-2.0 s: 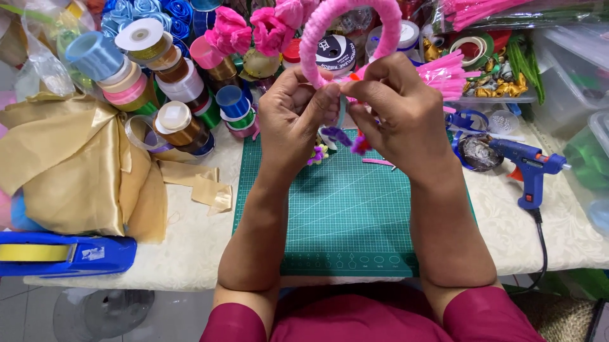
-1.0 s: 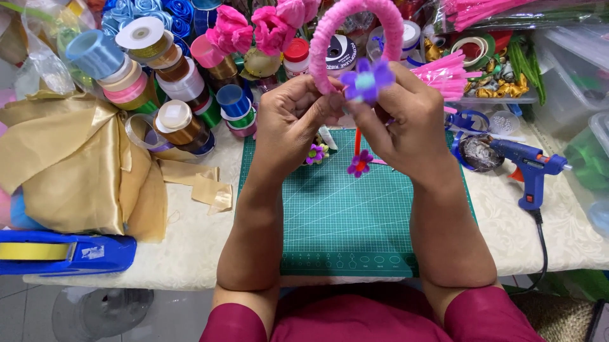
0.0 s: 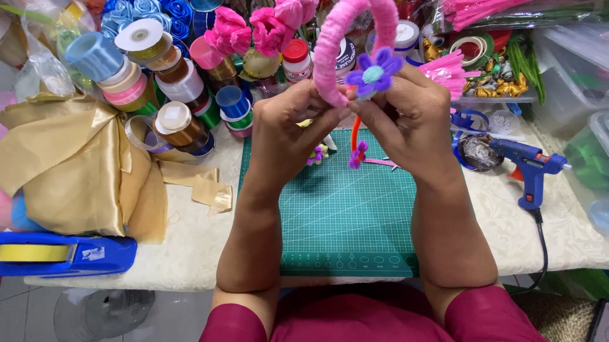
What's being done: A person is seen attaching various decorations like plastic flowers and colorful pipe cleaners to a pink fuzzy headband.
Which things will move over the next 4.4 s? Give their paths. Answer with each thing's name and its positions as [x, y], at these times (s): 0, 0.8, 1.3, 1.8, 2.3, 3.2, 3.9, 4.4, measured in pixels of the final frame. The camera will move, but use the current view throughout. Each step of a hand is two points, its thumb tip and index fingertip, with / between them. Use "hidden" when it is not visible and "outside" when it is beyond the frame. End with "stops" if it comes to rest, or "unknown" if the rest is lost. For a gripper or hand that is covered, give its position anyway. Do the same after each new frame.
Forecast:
pink fuzzy ring with dangling flowers: [355, 49] [360, 52] [361, 56] [343, 53] [335, 51] [329, 51] [345, 52] [334, 53]
left hand: [351, 111]/[344, 98] [360, 109]/[343, 112] [344, 110]/[342, 110] [340, 110]/[332, 106] [339, 112]/[337, 107] [333, 112]/[328, 109] [348, 106]/[344, 103] [358, 114]/[348, 104]
right hand: [348, 98]/[347, 86] [366, 103]/[363, 94] [361, 101]/[361, 94] [350, 103]/[349, 98] [352, 108]/[355, 102] [349, 113]/[350, 105] [361, 98]/[354, 99] [366, 112]/[366, 114]

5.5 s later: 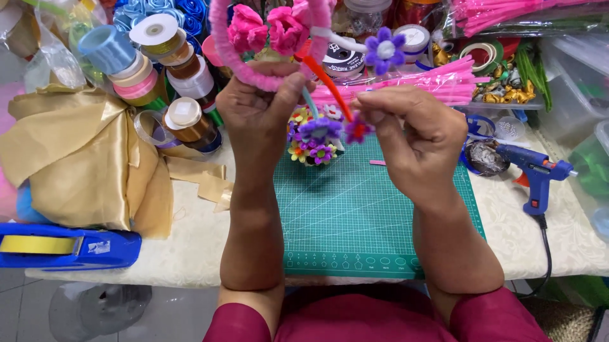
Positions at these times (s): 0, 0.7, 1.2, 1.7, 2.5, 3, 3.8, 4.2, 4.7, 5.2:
pink fuzzy ring with dangling flowers: [271, 33] [280, 38] [286, 37] [289, 50] [365, 88] [396, 56] [380, 66] [366, 49] [356, 40] [351, 40]
left hand: [301, 74]/[301, 76] [311, 79]/[305, 80] [317, 83]/[308, 85] [309, 108]/[305, 100] [352, 138]/[351, 131] [361, 113]/[352, 73] [360, 115]/[350, 67] [344, 85]/[340, 64] [333, 76]/[330, 54] [340, 91]/[329, 54]
right hand: [373, 107]/[363, 98] [332, 132]/[332, 128] [324, 132]/[330, 130] [382, 99]/[377, 63] [408, 87]/[392, 68] [437, 53]/[424, 43] [417, 61]/[406, 52] [395, 61]/[391, 47] [373, 69]/[370, 70] [370, 69]/[368, 71]

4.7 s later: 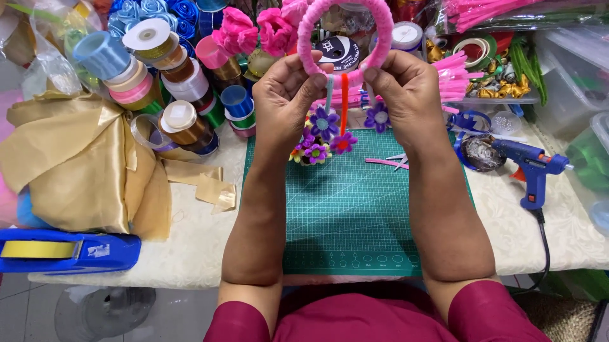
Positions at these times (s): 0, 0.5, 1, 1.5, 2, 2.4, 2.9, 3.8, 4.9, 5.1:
pink fuzzy ring with dangling flowers: [344, 40] [340, 40] [339, 37] [340, 38] [327, 34] [342, 35] [365, 43] [352, 36] [353, 40] [356, 40]
left hand: [323, 76]/[320, 54] [330, 91]/[319, 54] [325, 82]/[317, 57] [315, 79]/[310, 52] [312, 73]/[307, 59] [325, 76]/[320, 65] [340, 87]/[332, 70] [337, 83]/[325, 66] stops
right hand: [363, 68]/[361, 69] [360, 68]/[358, 70] [358, 70]/[356, 69] [358, 72]/[357, 71] [350, 80]/[350, 76] [335, 110]/[337, 91] [363, 70]/[369, 67] [338, 80]/[348, 72] [360, 78]/[366, 72] [361, 76]/[368, 76]

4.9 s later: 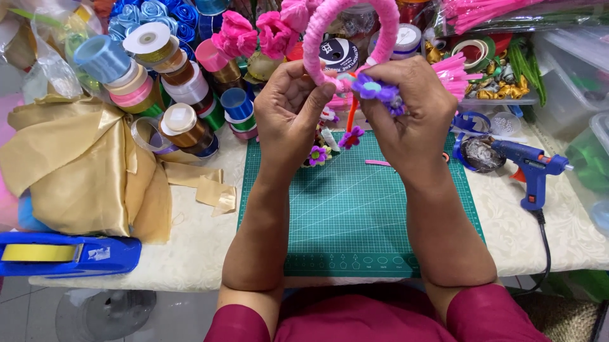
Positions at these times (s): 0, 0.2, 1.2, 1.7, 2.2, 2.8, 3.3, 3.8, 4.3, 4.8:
pink fuzzy ring with dangling flowers: [351, 43] [354, 43] [361, 43] [365, 44] [366, 45] [343, 38] [343, 37] [363, 41] stops
left hand: [334, 85]/[324, 69] [334, 85]/[325, 66] [331, 83]/[328, 61] [334, 84]/[333, 62] [334, 84]/[333, 63] [312, 78]/[310, 56] [309, 78]/[307, 52] [331, 84]/[330, 65] [339, 86]/[339, 69] [339, 85]/[339, 68]
right hand: [358, 81]/[364, 75] [359, 79]/[366, 79] [352, 82]/[362, 85] [356, 80]/[366, 81] [359, 80]/[366, 82] [347, 101]/[364, 77] [367, 81]/[388, 64] [345, 84]/[346, 73] [338, 89]/[347, 77] [336, 91]/[349, 77]

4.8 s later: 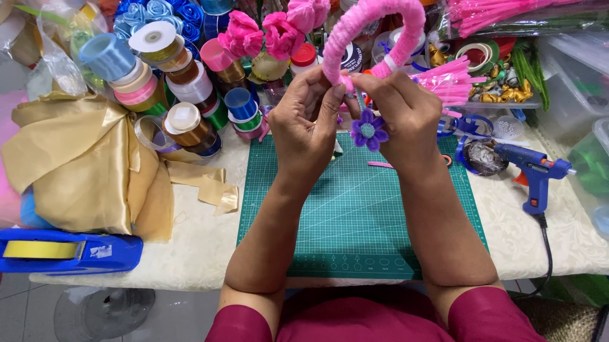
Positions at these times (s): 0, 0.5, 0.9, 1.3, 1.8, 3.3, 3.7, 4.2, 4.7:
pink fuzzy ring with dangling flowers: [373, 44] [379, 45] [377, 48] [356, 56] [350, 56] [339, 55] [341, 48] [365, 64] [373, 64]
left hand: [345, 87]/[345, 70] [344, 87]/[342, 66] [354, 102]/[346, 79] [345, 114]/[334, 97] [350, 115]/[338, 98] [349, 111]/[328, 94] [340, 99]/[323, 86] [338, 115]/[334, 79] [350, 122]/[330, 63]
right hand: [341, 93]/[355, 79] [350, 89]/[348, 78] [352, 97]/[353, 93] [350, 115]/[360, 103] [355, 110]/[362, 102] [352, 124]/[360, 114] [358, 117]/[338, 106] [415, 86]/[404, 65] [405, 88]/[402, 77]

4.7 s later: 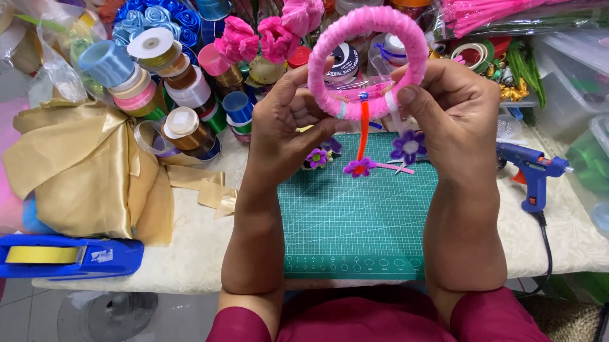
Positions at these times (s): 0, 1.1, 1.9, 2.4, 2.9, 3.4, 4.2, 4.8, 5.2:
pink fuzzy ring with dangling flowers: [367, 65] [355, 62] [356, 60] [347, 64] [243, 49] [234, 47] [213, 51] [239, 182] [277, 183]
small pot of colorful pipe cleaner flowers: [317, 155] [317, 155] [317, 155] [317, 155] [317, 155] [298, 140] [299, 140] [300, 138] [329, 124]
left hand: [345, 122]/[325, 65] [327, 103]/[320, 75] [337, 108]/[327, 77] [318, 97]/[312, 69] [222, 74]/[221, 61] [211, 74]/[211, 57] [185, 91]/[195, 67] [223, 194]/[227, 191] [262, 189]/[253, 179]
right hand: [398, 88]/[396, 77] [382, 87]/[379, 75] [368, 95]/[375, 75] [360, 101]/[370, 74] [358, 105]/[347, 97] [320, 153]/[328, 154] [329, 144]/[332, 146] [301, 161]/[308, 137] [316, 158]/[319, 127]

